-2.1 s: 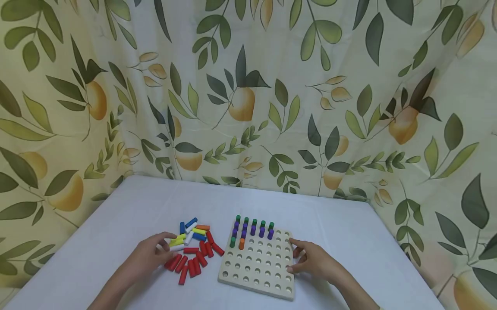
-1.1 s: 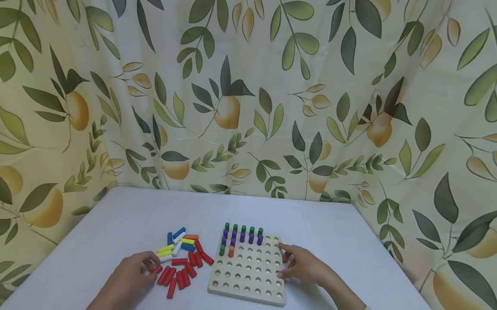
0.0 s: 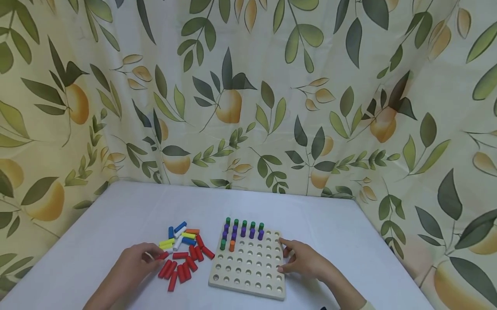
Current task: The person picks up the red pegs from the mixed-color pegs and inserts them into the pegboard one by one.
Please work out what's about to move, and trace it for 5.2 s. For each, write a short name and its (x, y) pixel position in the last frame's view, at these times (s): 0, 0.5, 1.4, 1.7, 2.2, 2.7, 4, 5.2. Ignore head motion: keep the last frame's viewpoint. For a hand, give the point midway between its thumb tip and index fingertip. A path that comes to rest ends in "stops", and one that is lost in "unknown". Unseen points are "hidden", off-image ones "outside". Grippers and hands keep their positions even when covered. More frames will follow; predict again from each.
red peg: (162, 256) (176, 242) (214, 225) (231, 222) (255, 215) (266, 212) (273, 217) (269, 221)
left hand: (174, 259) (188, 245) (225, 230) (242, 225) (266, 219) (278, 215) (283, 221) (279, 225)

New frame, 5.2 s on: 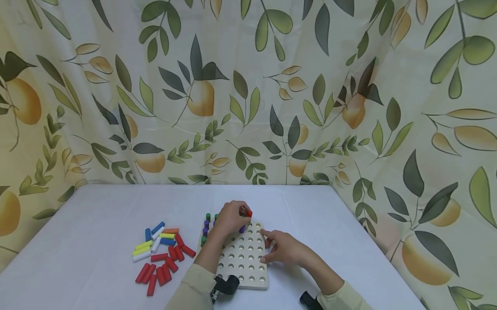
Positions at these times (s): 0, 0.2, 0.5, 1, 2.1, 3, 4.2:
left hand: (259, 217) (260, 218) (261, 219) (261, 221) (262, 221) (248, 208) (168, 241)

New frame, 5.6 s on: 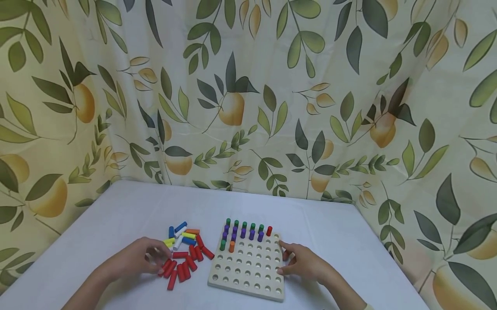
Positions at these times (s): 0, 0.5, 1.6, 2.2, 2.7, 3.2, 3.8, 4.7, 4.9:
red peg: (165, 267) (160, 262) (158, 261) (163, 251) (173, 243) (192, 227) (214, 218) (247, 213) (255, 215)
left hand: (177, 264) (173, 263) (173, 262) (177, 254) (185, 246) (205, 231) (227, 221) (259, 217) (267, 218)

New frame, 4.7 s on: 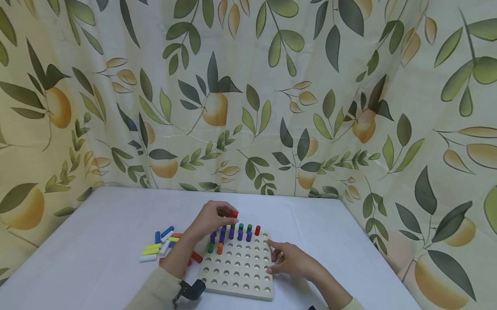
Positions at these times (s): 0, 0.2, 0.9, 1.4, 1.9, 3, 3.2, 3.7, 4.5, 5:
red peg: (234, 214) (242, 215) (263, 219) (267, 219) (267, 223) (266, 227) (266, 228) (266, 228) stops
left hand: (247, 217) (254, 218) (275, 222) (279, 223) (279, 227) (277, 231) (277, 231) (277, 230) (269, 217) (255, 214)

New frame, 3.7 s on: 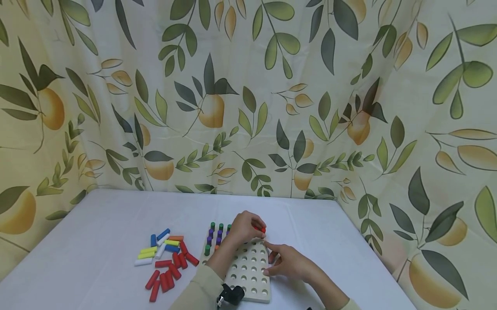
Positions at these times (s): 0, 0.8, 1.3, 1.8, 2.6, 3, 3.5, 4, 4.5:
left hand: (274, 231) (266, 219) (252, 215) (232, 220) (183, 246) (170, 259) (166, 268) (165, 272) (164, 272)

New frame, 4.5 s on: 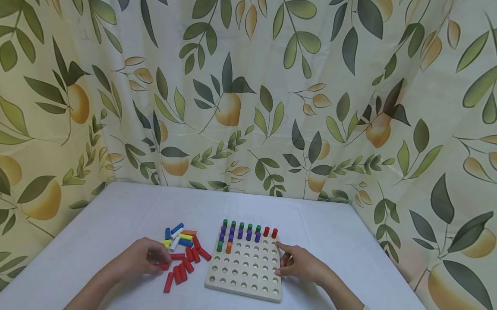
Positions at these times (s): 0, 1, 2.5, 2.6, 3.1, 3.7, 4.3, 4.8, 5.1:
red peg: (164, 266) (166, 255) (216, 226) (221, 225) (240, 221) (252, 223) (260, 222) (265, 224) (267, 227)
left hand: (178, 266) (180, 257) (229, 230) (234, 229) (252, 225) (264, 226) (272, 226) (278, 228) (279, 230)

